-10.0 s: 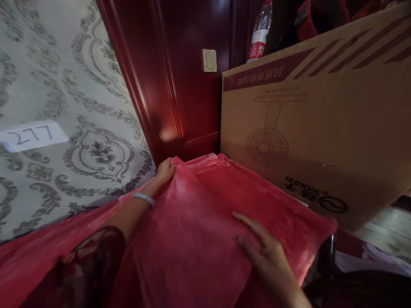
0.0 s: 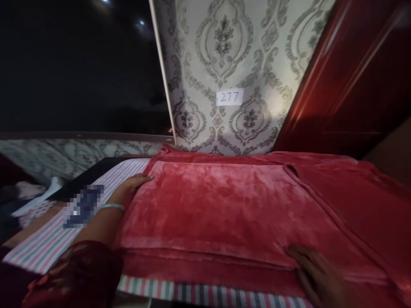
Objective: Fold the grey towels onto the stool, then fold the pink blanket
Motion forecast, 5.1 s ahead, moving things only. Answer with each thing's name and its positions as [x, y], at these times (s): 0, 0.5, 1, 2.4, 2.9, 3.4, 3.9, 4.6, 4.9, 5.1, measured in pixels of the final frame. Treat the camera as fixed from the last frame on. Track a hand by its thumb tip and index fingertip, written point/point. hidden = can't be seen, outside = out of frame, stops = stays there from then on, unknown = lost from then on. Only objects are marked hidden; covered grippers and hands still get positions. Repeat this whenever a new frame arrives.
pink fleece blanket: [263, 214] [257, 217] [258, 215] [262, 218] [254, 215] [252, 210] [251, 213] [238, 207] [241, 209] [252, 208]
right hand: [299, 265]/[285, 250] [300, 269]/[286, 253] [299, 269]/[285, 257] [258, 259]/[247, 248] [249, 264]/[238, 241] unknown

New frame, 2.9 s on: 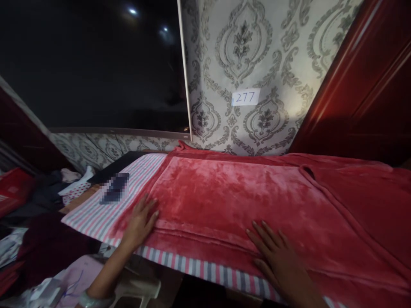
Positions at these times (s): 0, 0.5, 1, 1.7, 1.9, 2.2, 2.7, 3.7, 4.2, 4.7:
pink fleece blanket: [263, 210] [261, 204] [260, 206] [247, 199] [250, 202] [261, 202] [304, 214] [324, 218] [312, 215] [312, 215]
left hand: [157, 211]/[157, 201] [154, 202]/[151, 205] [149, 195]/[148, 191] unknown

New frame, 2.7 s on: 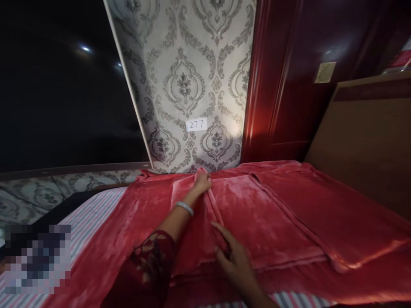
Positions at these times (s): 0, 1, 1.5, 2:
pink fleece blanket: [257, 221] [272, 219] [264, 220] [264, 220]
left hand: [213, 178]/[211, 178] [224, 186]/[225, 185] unknown
right hand: [217, 250]/[208, 225] [243, 242]/[238, 229] [244, 232]/[239, 206] [247, 221]/[248, 203]

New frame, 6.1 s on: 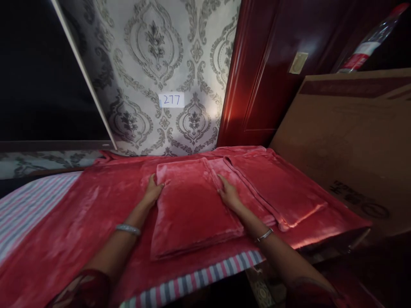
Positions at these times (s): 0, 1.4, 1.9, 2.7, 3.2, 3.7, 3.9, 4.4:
pink fleece blanket: [228, 201] [227, 199] [217, 196] [187, 208] [191, 209] [188, 207] [187, 205] [189, 210]
left hand: [168, 182]/[157, 172] [172, 232]/[153, 211] [167, 223]/[155, 185] [58, 250]/[58, 232] [99, 247]/[110, 227] [122, 179]/[119, 170] [122, 183]/[119, 176] [123, 181]/[119, 174]
right hand: [217, 191]/[216, 175] [159, 197]/[160, 178] [175, 159]/[172, 147] [124, 197]/[122, 181] [141, 192]/[143, 182] [143, 180]/[147, 167] [147, 183]/[155, 172] [145, 187]/[155, 173]

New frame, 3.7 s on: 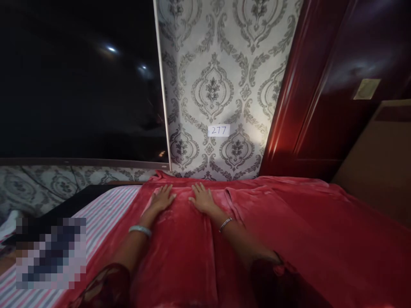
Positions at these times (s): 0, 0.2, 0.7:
right hand: [191, 199]/[194, 188] [193, 203]/[199, 192] [193, 207]/[200, 195]

